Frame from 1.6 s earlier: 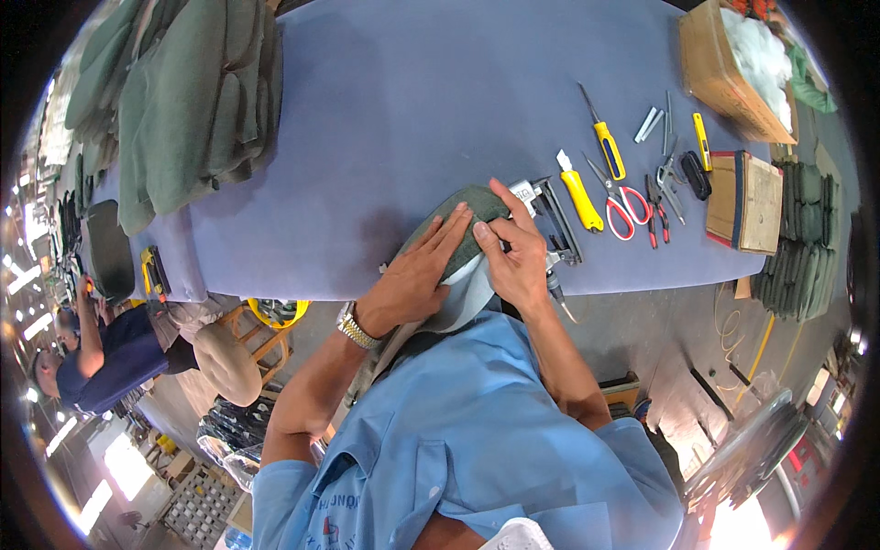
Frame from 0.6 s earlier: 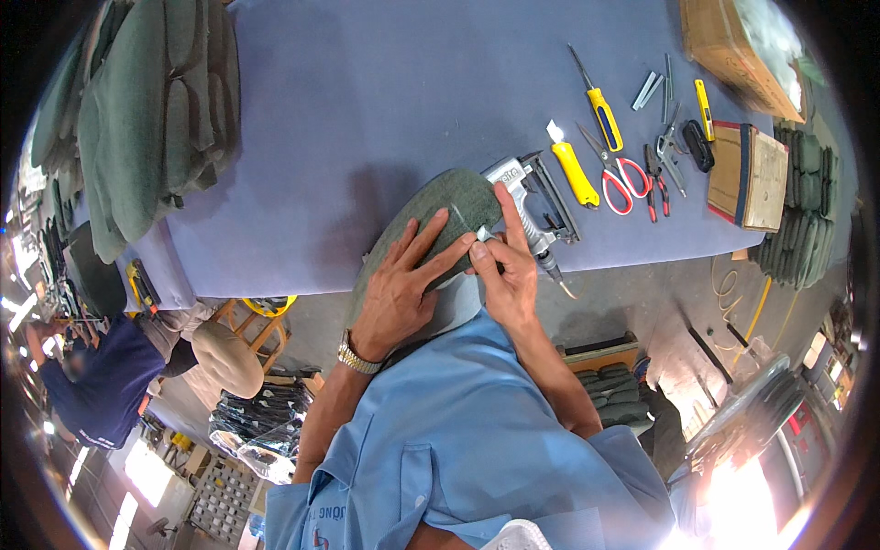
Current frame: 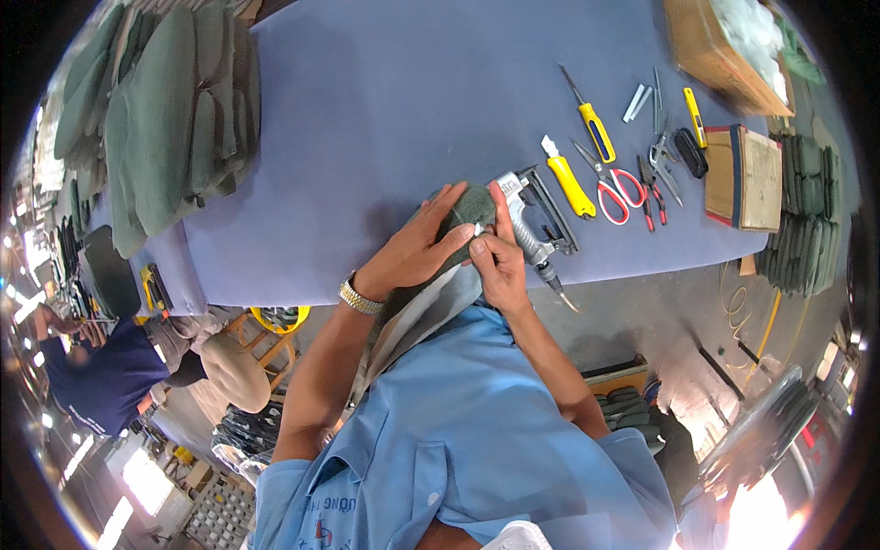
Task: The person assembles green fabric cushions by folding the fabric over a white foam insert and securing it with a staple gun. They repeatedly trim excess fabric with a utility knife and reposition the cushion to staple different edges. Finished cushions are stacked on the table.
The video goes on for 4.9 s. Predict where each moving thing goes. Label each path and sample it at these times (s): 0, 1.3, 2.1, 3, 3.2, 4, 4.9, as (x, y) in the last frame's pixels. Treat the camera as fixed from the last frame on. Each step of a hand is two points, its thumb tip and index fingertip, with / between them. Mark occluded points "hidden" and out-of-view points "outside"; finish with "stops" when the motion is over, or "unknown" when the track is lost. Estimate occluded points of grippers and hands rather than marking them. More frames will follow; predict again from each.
green fabric cushion: (424, 272) (411, 276) (411, 259) (432, 296) (423, 285) (410, 253) (447, 358)
silver pneumatic staple gun: (531, 214) (563, 239) (534, 283) (524, 287) (522, 275) (531, 281) (674, 267)
left hand: (464, 234)/(457, 187) (488, 250)/(471, 200) (478, 255)/(476, 193) (460, 237)/(460, 204) (472, 258)/(459, 199) (473, 259)/(457, 197) (528, 288)/(496, 203)
right hand: (472, 241)/(460, 253) (545, 263)/(566, 221) (517, 297)/(521, 249) (509, 299)/(512, 251) (507, 290)/(511, 240) (516, 291)/(519, 245) (679, 355)/(699, 203)

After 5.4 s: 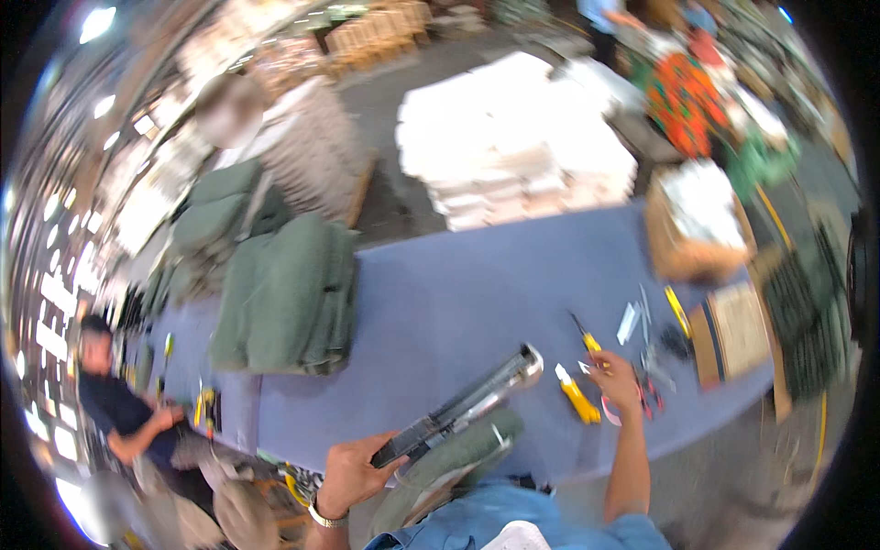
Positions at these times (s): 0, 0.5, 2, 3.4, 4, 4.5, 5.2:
green fabric cushion: (443, 467) (443, 467) (443, 467) (443, 467) (453, 465) (466, 463) (468, 456)
silver pneumatic staple gun: (454, 410) (473, 412) (488, 408) (533, 351) (508, 336) (515, 375) (509, 363)
left hand: (408, 460)/(400, 436) (440, 459)/(432, 436) (442, 465)/(433, 434) (489, 413)/(453, 362) (455, 448)/(444, 417) (468, 457)/(468, 442) (504, 467)/(499, 424)
right hand: (590, 373)/(593, 359) (662, 327)/(668, 326) (544, 373)/(533, 351) (524, 381)/(510, 365) (491, 346)/(504, 320) (522, 374)/(523, 364) (516, 446)/(524, 444)

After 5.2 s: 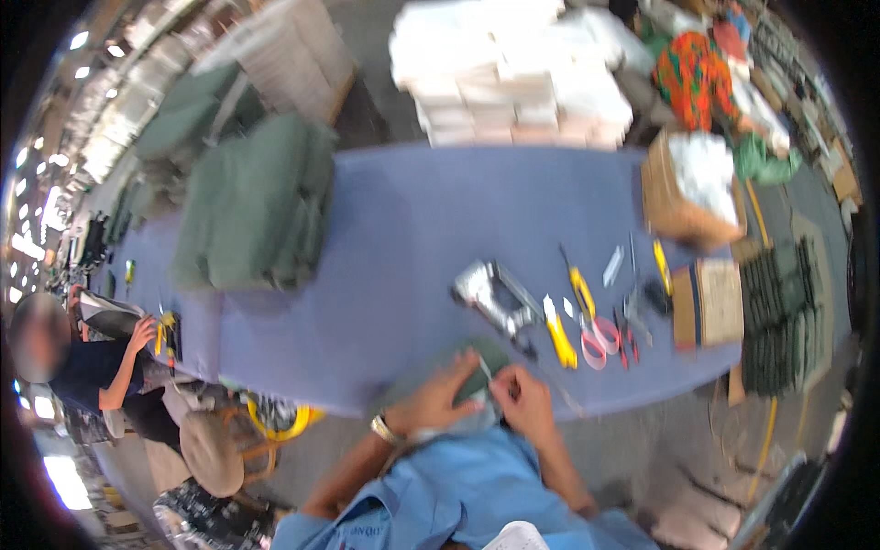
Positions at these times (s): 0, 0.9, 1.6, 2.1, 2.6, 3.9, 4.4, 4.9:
green fabric cushion: (440, 395) (412, 373) (409, 370) (419, 363) (422, 360) (426, 357) (422, 381) (419, 376)
left hand: (478, 408)/(473, 357) (440, 395)/(454, 347) (437, 390)/(464, 351) (438, 391)/(462, 347) (437, 391)/(466, 351) (445, 368)/(468, 331) (468, 358)/(469, 320) (475, 362)/(468, 323)
right hand: (492, 385)/(500, 382) (468, 356)/(474, 369) (474, 363)/(477, 372) (469, 361)/(475, 369) (473, 363)/(476, 369) (472, 343)/(474, 359) (475, 354)/(469, 366) (481, 360)/(479, 373)

